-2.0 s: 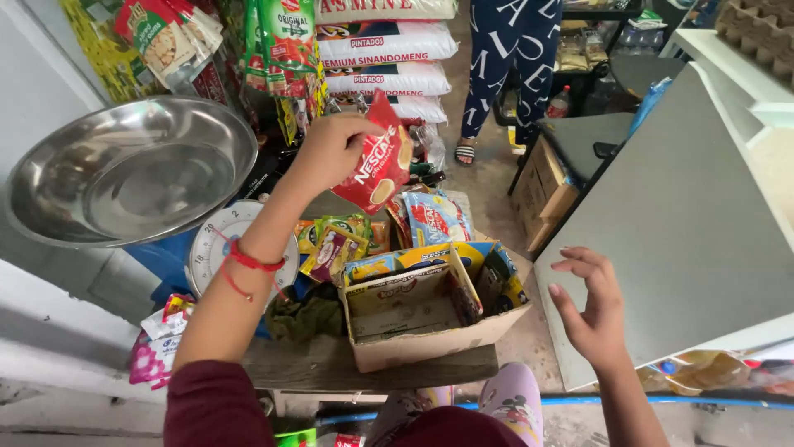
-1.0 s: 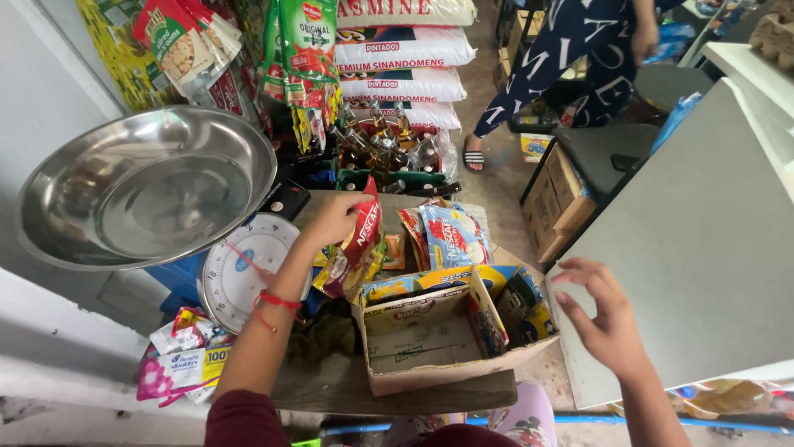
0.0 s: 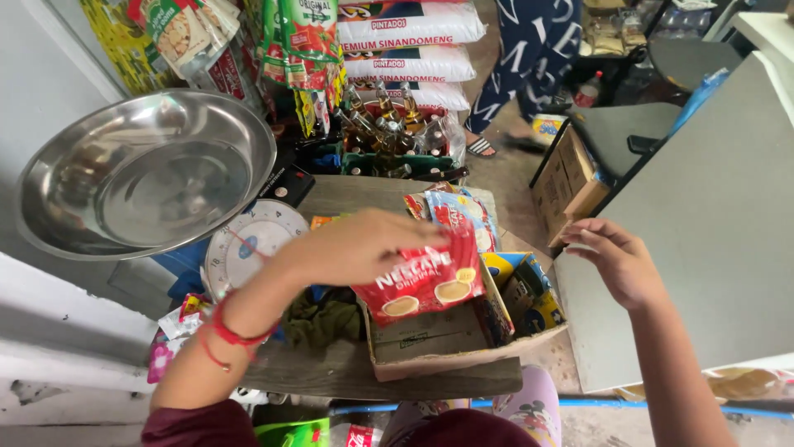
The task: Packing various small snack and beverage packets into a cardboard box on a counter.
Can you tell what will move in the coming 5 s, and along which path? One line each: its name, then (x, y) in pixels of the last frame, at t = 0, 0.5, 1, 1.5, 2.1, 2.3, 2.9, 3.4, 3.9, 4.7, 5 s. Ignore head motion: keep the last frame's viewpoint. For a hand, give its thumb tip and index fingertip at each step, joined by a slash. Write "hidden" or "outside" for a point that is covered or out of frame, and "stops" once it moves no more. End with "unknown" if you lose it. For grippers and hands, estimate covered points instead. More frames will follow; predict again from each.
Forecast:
red Nescafe Original packet: (419, 273) (447, 295) (446, 297) (440, 296) (418, 299) stops
light blue Nescafe Creamy White packet: (463, 217) (463, 217) (463, 217) (457, 221) (469, 200) (433, 250) (434, 306) (457, 301) (440, 306) (419, 312) (419, 312)
stack of brown and purple Great Taste twin packs: (417, 206) (417, 206) (417, 206) (417, 206) (417, 206) (417, 206) (417, 206) (417, 206) (417, 206) (449, 212) (442, 208)
left hand: (404, 254)/(454, 246) (411, 293)/(416, 302) (415, 294)/(419, 294) (410, 291)/(410, 293) (385, 210)/(426, 244) (414, 244)/(413, 234) (413, 299)/(408, 304) (430, 297)/(422, 301) (414, 289)/(408, 302) (430, 212)/(414, 223) (436, 230)/(425, 226)
right hand: (584, 235)/(573, 230) (593, 246)/(578, 245) (535, 228)/(526, 218) (472, 228)/(486, 231) (491, 235)/(501, 206) (460, 281)/(458, 254) (566, 253)/(559, 229) (496, 314)/(489, 308) (519, 283)/(505, 276) (458, 228)/(478, 220) (458, 218)/(470, 206)

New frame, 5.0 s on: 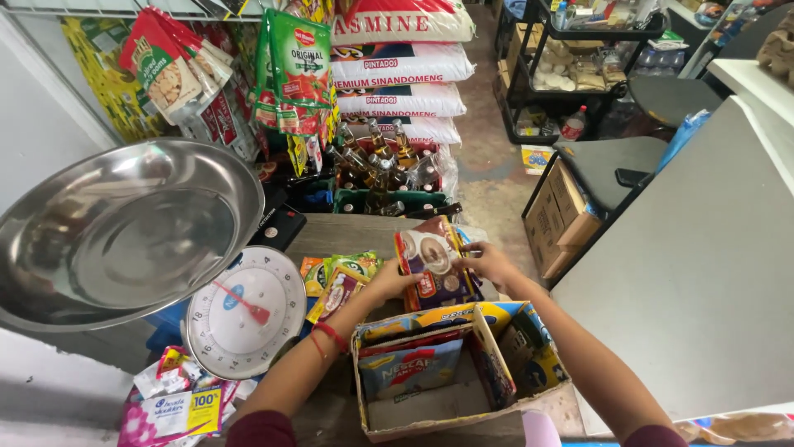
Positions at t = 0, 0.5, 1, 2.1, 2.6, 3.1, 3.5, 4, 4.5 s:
stack of brown and purple Great Taste twin packs: (433, 263) (421, 207) (550, 329) outside outside outside outside outside (372, 435)
left hand: (428, 275)/(417, 269) (420, 209)/(411, 192) (496, 274)/(490, 223) outside/(590, 361) outside/(421, 408) (441, 441)/(403, 385) (435, 431)/(408, 387) outside/(412, 398) (372, 343)/(321, 276)
right hand: (451, 263)/(463, 249) (449, 212)/(455, 178) (540, 242)/(520, 245) outside/(762, 410) outside/(525, 421) (484, 439)/(507, 390) (477, 430)/(490, 392) outside/(505, 399) (457, 317)/(469, 241)

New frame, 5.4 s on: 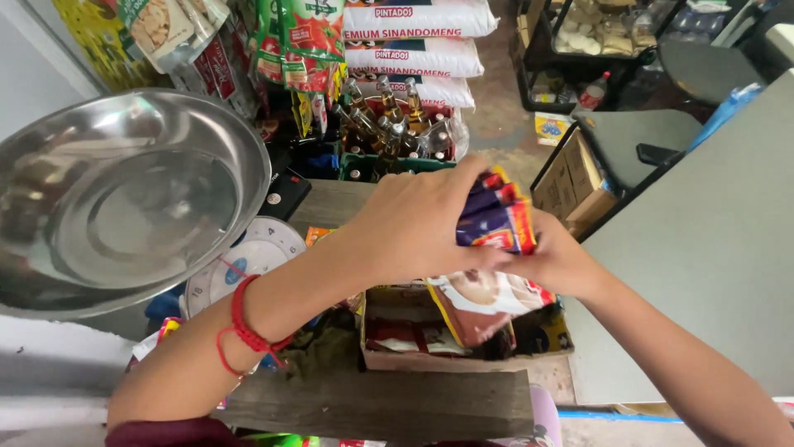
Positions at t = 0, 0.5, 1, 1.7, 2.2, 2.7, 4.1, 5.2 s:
open cardboard box with divider: (462, 328) (463, 327) (457, 329) (442, 314) (442, 314) (442, 314) (449, 304) (450, 302)
stack of brown and purple Great Taste twin packs: (490, 255) (646, 237) (567, 257) (432, 291) (419, 322) (418, 314) (437, 318) (409, 323)
left hand: (492, 257)/(486, 171) (416, 375)/(425, 347) (438, 369)/(455, 376) (398, 278)/(401, 277) (432, 276)/(435, 277) (399, 313)/(406, 295) (408, 313)/(411, 321) (429, 205)/(418, 202)
right hand: (486, 269)/(479, 236) (685, 236)/(675, 243) unknown

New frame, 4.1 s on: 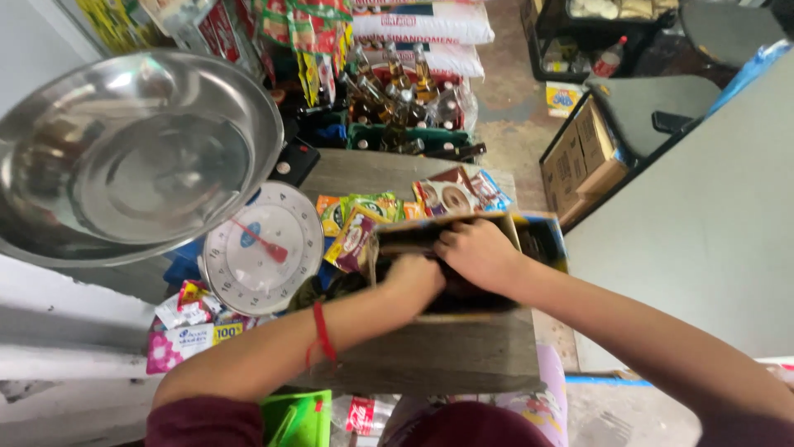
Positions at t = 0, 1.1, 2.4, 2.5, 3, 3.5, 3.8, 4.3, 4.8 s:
open cardboard box with divider: (466, 267) (468, 261) (518, 338) (518, 338) (520, 341) (509, 347) stops
stack of brown and purple Great Taste twin packs: (453, 283) (456, 270) (517, 336) (532, 345) (550, 390) (564, 425) (571, 443) outside outside
single brown Great Taste Choco packet: (447, 195) (447, 195) (463, 194) (469, 168) (483, 330) (524, 384) (506, 375) (488, 349) (484, 350)
left hand: (424, 280)/(427, 288) (447, 169)/(437, 166) (456, 183)/(448, 179) (453, 172)/(454, 166) (445, 282)/(415, 212) (529, 366)/(542, 312) (475, 382)/(482, 379) (446, 339)/(442, 336) (442, 338)/(429, 345)
right hand: (448, 249)/(447, 254) (447, 331)/(457, 320) (503, 434)/(489, 383) (490, 424)/(476, 375) (489, 374)/(467, 355) (478, 320)/(460, 317) (463, 288)/(458, 318) (467, 321)/(470, 329) (477, 340)/(473, 341)

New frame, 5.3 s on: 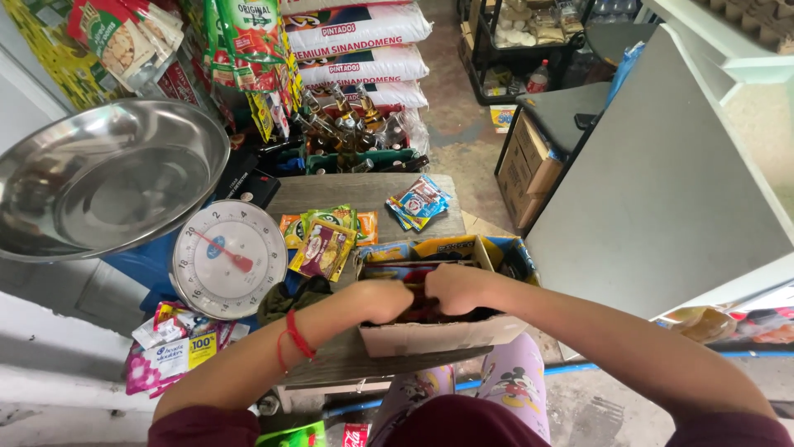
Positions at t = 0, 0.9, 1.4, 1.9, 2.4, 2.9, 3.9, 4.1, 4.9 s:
open cardboard box with divider: (447, 296) (447, 296) (447, 296) (443, 295) (452, 297) (464, 334) (457, 346) (447, 309) (439, 291)
stack of brown and purple Great Taste twin packs: (424, 304) (416, 311) (414, 301) (441, 291) (428, 300) stops
single brown Great Taste Choco packet: (424, 314) (422, 322) (418, 316) (443, 317) hidden hidden hidden hidden hidden
blue and yellow Bear Brand sachets: (411, 216) (411, 216) (411, 216) (411, 216) (411, 216) (411, 216) (420, 218) (413, 215) (346, 260)
blue and brown Bear Brand sachet: (421, 201) (421, 201) (421, 201) (421, 201) (421, 201) (421, 201) (428, 196) (421, 190) (298, 271)
left hand: (391, 310)/(386, 318) (398, 310)/(396, 315) (383, 310)/(385, 313) (397, 308)/(399, 320) (425, 316)/(423, 324) (427, 366)/(440, 358) (418, 214)/(404, 197) (413, 206)/(403, 185) (332, 276)/(318, 261)
right hand: (441, 308)/(443, 309) (435, 304)/(443, 319) (448, 312)/(450, 318) (511, 302)/(491, 278) (494, 338)/(503, 294) (549, 341)/(557, 298) (539, 343)/(553, 301) (526, 309)/(530, 266) (442, 214)/(419, 203)

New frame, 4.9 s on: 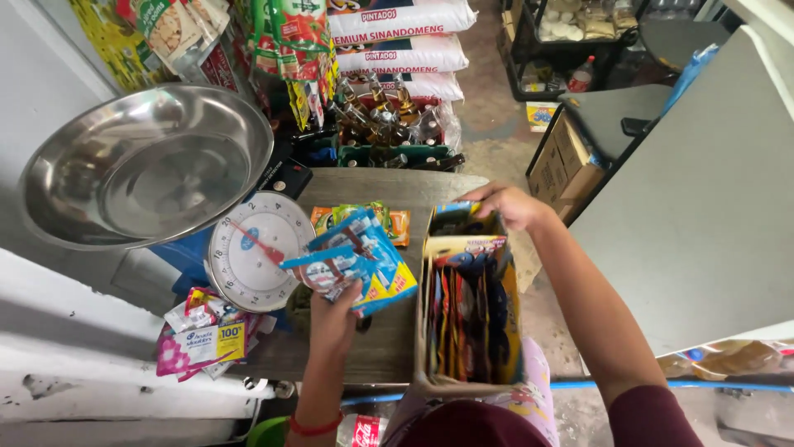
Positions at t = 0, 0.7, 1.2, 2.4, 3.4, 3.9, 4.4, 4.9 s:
open cardboard box with divider: (469, 300) (481, 320) stops
blue and yellow Bear Brand sachets: (376, 261) (468, 201) (506, 223) (513, 247) (466, 254) (452, 269) (443, 273) hidden
blue and brown Bear Brand sachet: (329, 271) (421, 214) (480, 245) (358, 251) (382, 289) stops
left hand: (364, 278)/(349, 260) (468, 224)/(448, 201) (462, 244)/(446, 191) (357, 264)/(344, 252) (475, 304)/(492, 274) (470, 311)/(470, 294) (468, 319)/(468, 315) (371, 269)/(397, 257)
right hand: (478, 220)/(455, 206) (466, 262)/(503, 193) (514, 238)/(537, 207) (534, 256)/(540, 239) (497, 261)/(499, 248) (483, 260)/(480, 263) (468, 269)/(467, 278) (459, 278)/(462, 289)

